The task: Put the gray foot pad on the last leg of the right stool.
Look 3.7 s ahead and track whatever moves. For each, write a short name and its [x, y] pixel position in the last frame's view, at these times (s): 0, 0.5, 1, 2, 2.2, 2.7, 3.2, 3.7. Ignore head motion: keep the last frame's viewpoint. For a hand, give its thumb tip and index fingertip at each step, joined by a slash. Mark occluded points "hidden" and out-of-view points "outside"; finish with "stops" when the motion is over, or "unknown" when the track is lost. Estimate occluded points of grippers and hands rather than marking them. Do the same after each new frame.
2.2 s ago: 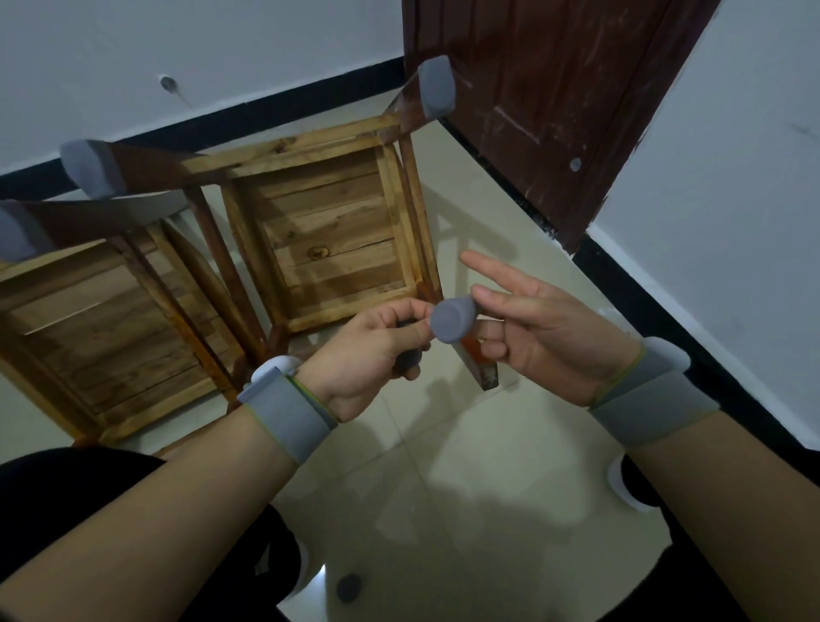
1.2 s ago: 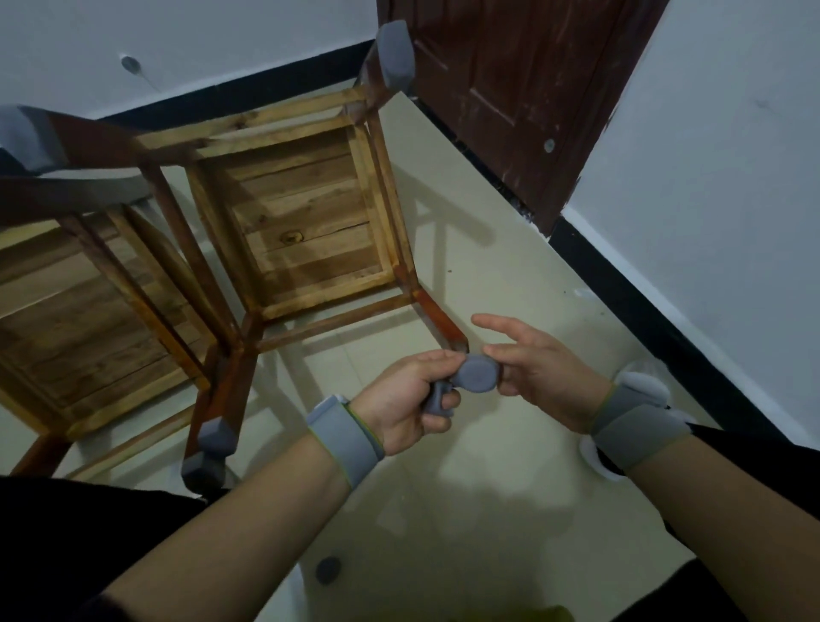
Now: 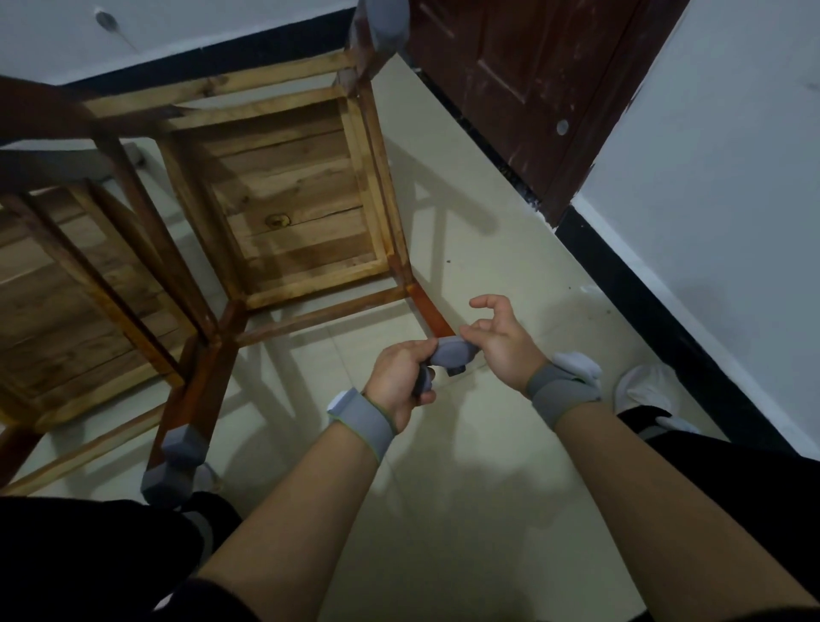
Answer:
left hand: [433, 343]/[443, 349] [434, 345]/[440, 356] [432, 338]/[443, 353] [419, 337]/[444, 367] [415, 329]/[437, 359] [388, 320]/[389, 335] [391, 339]/[398, 357] [325, 406]/[330, 427]
right hand: [462, 324]/[470, 303] [478, 306]/[475, 298] [483, 310]/[475, 299] [479, 331]/[457, 314] [477, 324]/[458, 311] [473, 325]/[457, 311] [479, 307]/[476, 300] [425, 405]/[421, 403]

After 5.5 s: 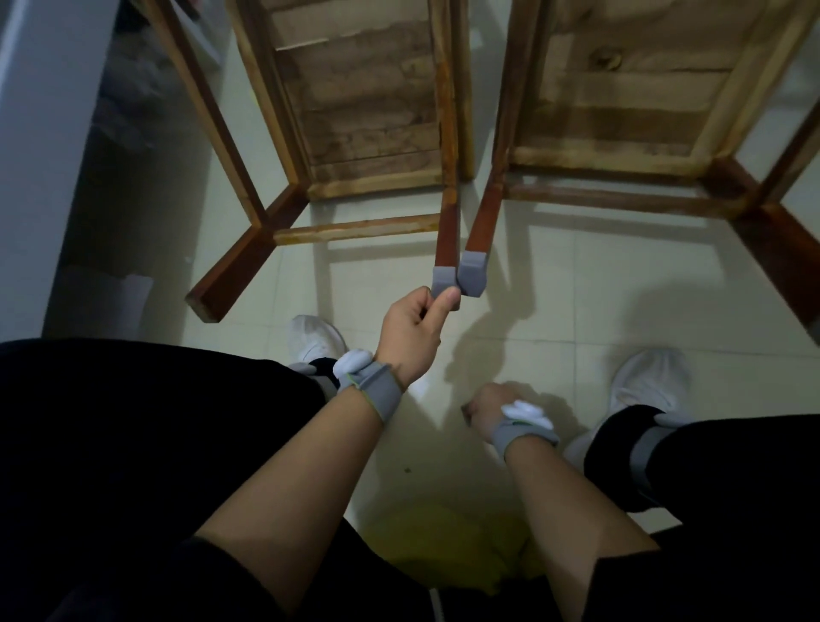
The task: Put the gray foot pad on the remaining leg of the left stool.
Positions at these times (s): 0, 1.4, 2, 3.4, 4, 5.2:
gray foot pad: hidden [239, 309] [215, 324] [217, 313] [220, 302] [235, 301]
gray foot pad: hidden hidden hidden [167, 369] [159, 368] [177, 332]
left hand: [451, 291]/[437, 323] [193, 317]/[194, 310] [167, 340]/[153, 332] [174, 325]/[182, 323] [161, 325]/[158, 322] [183, 293]/[188, 306]
right hand: [476, 407]/[484, 418] [209, 351]/[213, 302] [183, 338]/[186, 321] [165, 299]/[159, 270] [192, 296]/[187, 284] [208, 282]/[220, 259]

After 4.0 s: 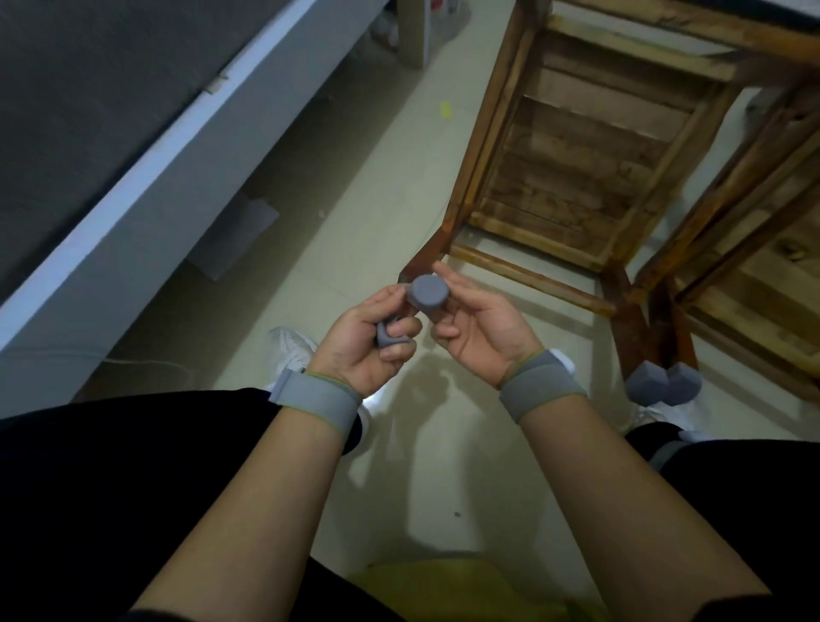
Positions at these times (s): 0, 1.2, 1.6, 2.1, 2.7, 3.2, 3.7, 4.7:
gray foot pad: [428, 292] [409, 286] [407, 283] [406, 287] [405, 292] [406, 293] [407, 280] [409, 277]
gray foot pad: [388, 335] [371, 299] [375, 296] [377, 311] hidden hidden hidden hidden
left hand: [408, 297]/[415, 296] [394, 267]/[396, 281] [394, 261]/[398, 276] [398, 264]/[397, 289] [391, 252]/[389, 301] [391, 244]/[388, 289] [385, 231]/[369, 267] [395, 266]/[398, 273]
right hand: [439, 284]/[429, 268] [427, 270]/[440, 254] [426, 269]/[438, 255] [426, 270]/[435, 261] [444, 265]/[441, 266] [445, 263]/[437, 266] [448, 253]/[443, 254] [422, 282]/[454, 254]

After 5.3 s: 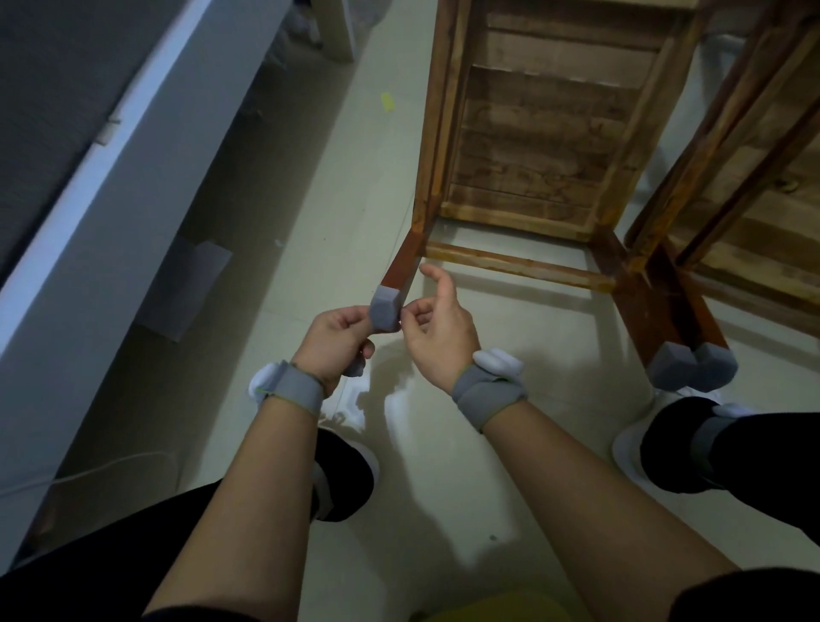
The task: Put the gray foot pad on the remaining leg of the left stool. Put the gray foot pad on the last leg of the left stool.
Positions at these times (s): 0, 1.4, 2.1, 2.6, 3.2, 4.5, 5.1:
gray foot pad: [355, 365] [386, 64] outside outside outside outside outside
left hand: [383, 318]/[391, 323] [376, 43]/[405, 83] outside outside outside outside outside
right hand: [407, 311]/[423, 265] outside/[517, 5] outside outside outside outside outside

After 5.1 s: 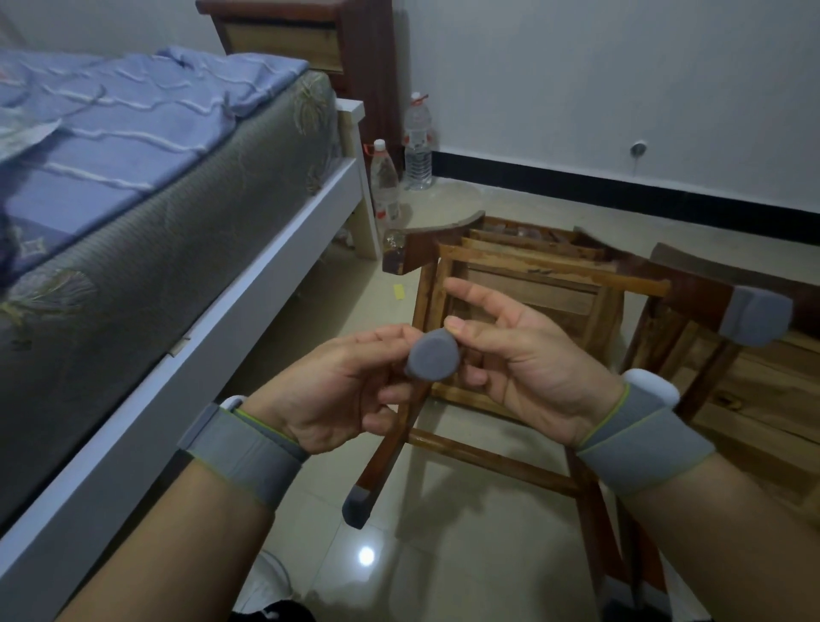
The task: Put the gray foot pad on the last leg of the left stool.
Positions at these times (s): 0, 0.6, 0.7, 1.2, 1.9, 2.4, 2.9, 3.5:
gray foot pad: [433, 355] [388, 268] [383, 261] [381, 235] [397, 246] [398, 255] [394, 248] [390, 238]
left hand: [417, 341]/[440, 355] [372, 256]/[392, 272] [379, 247]/[393, 267] [374, 219]/[368, 231] [395, 215]/[395, 240] [382, 269]/[389, 272] [314, 230]/[325, 249] [369, 230]/[392, 218]
right hand: [448, 328]/[437, 284] [403, 251]/[397, 209] [400, 241]/[398, 203] [412, 222]/[431, 194] [427, 217]/[447, 217] [447, 224]/[448, 214] [444, 212]/[446, 201] [449, 230]/[453, 229]

